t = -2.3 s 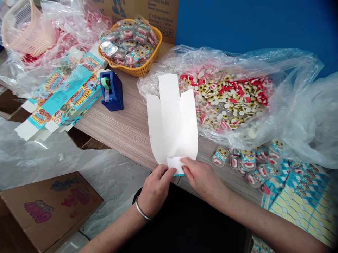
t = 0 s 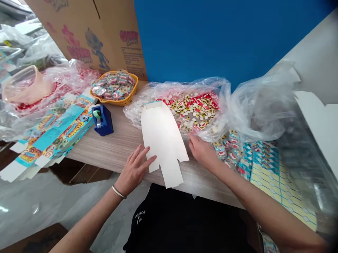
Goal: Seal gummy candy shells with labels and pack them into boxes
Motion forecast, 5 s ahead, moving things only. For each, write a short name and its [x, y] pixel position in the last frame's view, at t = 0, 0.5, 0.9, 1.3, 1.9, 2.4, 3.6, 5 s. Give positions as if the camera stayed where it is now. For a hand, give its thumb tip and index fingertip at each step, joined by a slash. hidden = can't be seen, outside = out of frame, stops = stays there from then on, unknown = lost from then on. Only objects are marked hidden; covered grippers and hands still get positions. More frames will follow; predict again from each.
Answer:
white cardboard display box with blue edges: [164, 139] [165, 145] [167, 146] [169, 145] [166, 145] [164, 144] [162, 143] [166, 141]
left hand: [142, 164]/[155, 156] [157, 169]/[159, 172] [165, 173]/[164, 176] [165, 175]/[164, 179] [165, 172]/[165, 175] [166, 170]/[166, 173] [161, 180]/[167, 178] [161, 176]/[166, 178]
right hand: [187, 143]/[183, 140] [180, 170]/[179, 170] [178, 170]/[178, 171] [178, 170]/[180, 172] [176, 168]/[177, 173] [184, 192]/[169, 176] [178, 173]/[172, 175] [168, 175]/[167, 172]

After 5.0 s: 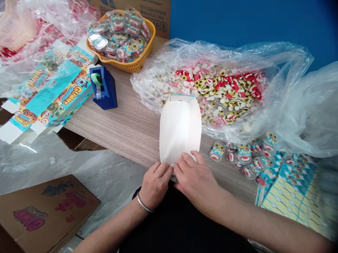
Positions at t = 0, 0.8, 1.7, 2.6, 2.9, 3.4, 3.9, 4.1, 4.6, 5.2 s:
white cardboard display box with blue edges: [180, 131] [180, 135] [180, 137] [165, 174] [162, 157] [164, 158] [152, 203] [155, 193] [158, 189] [175, 200]
left hand: [169, 171]/[173, 174] [164, 168]/[163, 155] unknown
right hand: [177, 172]/[176, 168] [175, 169]/[175, 169] [171, 167]/[171, 165] [198, 174]/[198, 163] [197, 177]/[196, 171] [194, 179]/[196, 176] [133, 146]/[119, 135] [128, 137]/[129, 136] [128, 136]/[128, 133] [145, 158]/[142, 129]

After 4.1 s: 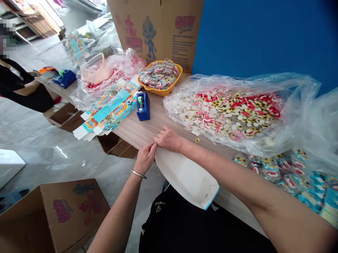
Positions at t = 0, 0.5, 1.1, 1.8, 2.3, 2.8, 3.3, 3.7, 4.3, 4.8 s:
white cardboard display box with blue edges: [186, 177] [183, 174] [196, 173] [210, 167] [263, 220] stops
stack of labeled gummy candy shells: [257, 165] [257, 165] [257, 165] [257, 165] [257, 165] [259, 164] [263, 165] [273, 170] [281, 171] [284, 160]
left hand: [157, 144]/[159, 149] [159, 146]/[158, 145] [153, 136]/[162, 136] [176, 141]/[175, 138] [207, 153]/[202, 152] [254, 171]/[245, 160] [209, 145]/[214, 138] [199, 142]/[203, 134] [197, 142]/[200, 139] [271, 116]/[253, 114]
right hand: [158, 140]/[157, 141] [158, 139]/[158, 138] [172, 157]/[170, 135] [242, 169]/[239, 162] [271, 170]/[278, 170] [276, 180]/[269, 170] [270, 177]/[272, 171] [274, 176]/[278, 170] [283, 179]/[285, 166] [286, 166]/[286, 156]

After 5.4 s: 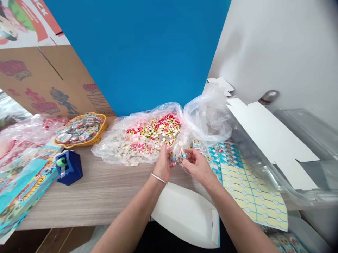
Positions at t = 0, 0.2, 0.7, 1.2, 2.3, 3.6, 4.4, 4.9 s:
stack of labeled gummy candy shells: [177, 155] [179, 161] [186, 162] [188, 157] [198, 158] [212, 160] [216, 165] [183, 210]
left hand: [169, 143]/[175, 149] [179, 152]/[178, 153] [185, 155]/[183, 152] [181, 150]/[184, 149] [189, 153]/[189, 153] [190, 155]/[200, 156] [189, 157]/[198, 156] [179, 205]/[174, 187]
right hand: [180, 159]/[183, 152] [182, 161]/[185, 154] [186, 162]/[191, 153] [195, 152]/[198, 146] [192, 163]/[193, 155] [209, 148]/[200, 149] [215, 159]/[209, 157] [172, 223]/[179, 184]

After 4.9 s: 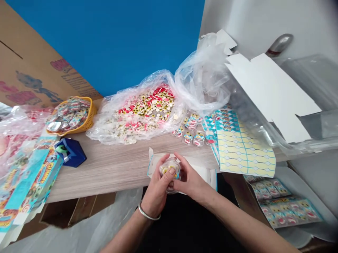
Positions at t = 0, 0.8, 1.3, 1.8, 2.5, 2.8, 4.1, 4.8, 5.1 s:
stack of labeled gummy candy shells: [170, 171] [159, 162] [158, 163] [157, 163] [159, 162] [156, 163] [160, 166] stops
left hand: [172, 169]/[169, 156] [153, 167]/[151, 159] [155, 164]/[151, 155] [152, 161]/[151, 153] [154, 160]/[151, 153] [151, 162]/[151, 154] [195, 141]/[193, 134] [199, 118]/[202, 123] [201, 116]/[205, 119]
right hand: [167, 183]/[174, 153] [159, 168]/[164, 158] [160, 170]/[159, 166] [159, 176]/[164, 159] [161, 171]/[165, 156] [155, 172]/[162, 156] [198, 138]/[200, 130] [205, 127]/[203, 124] [198, 125]/[193, 108]

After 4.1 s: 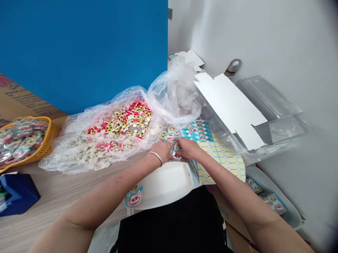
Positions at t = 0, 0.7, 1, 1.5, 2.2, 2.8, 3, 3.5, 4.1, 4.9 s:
stack of labeled gummy candy shells: [174, 148] [174, 143] [171, 142] [168, 139] [173, 138] [171, 139] [171, 139] [169, 138] [166, 136] [155, 137]
left hand: [173, 157]/[171, 150] [173, 136]/[178, 139] [174, 134]/[179, 136] [164, 130]/[174, 134] [166, 134]/[173, 134] [164, 129]/[176, 133] [166, 132]/[176, 134] [168, 132]/[173, 133] [178, 139]/[169, 133] [162, 138]/[159, 134]
right hand: [177, 154]/[178, 145] [178, 146]/[177, 141] [172, 143]/[167, 126] [188, 155]/[187, 146] [189, 130]/[183, 128] [175, 137]/[175, 130] [175, 136]/[174, 129] [169, 134]/[168, 129] [170, 136]/[167, 129] [173, 132]/[176, 134]

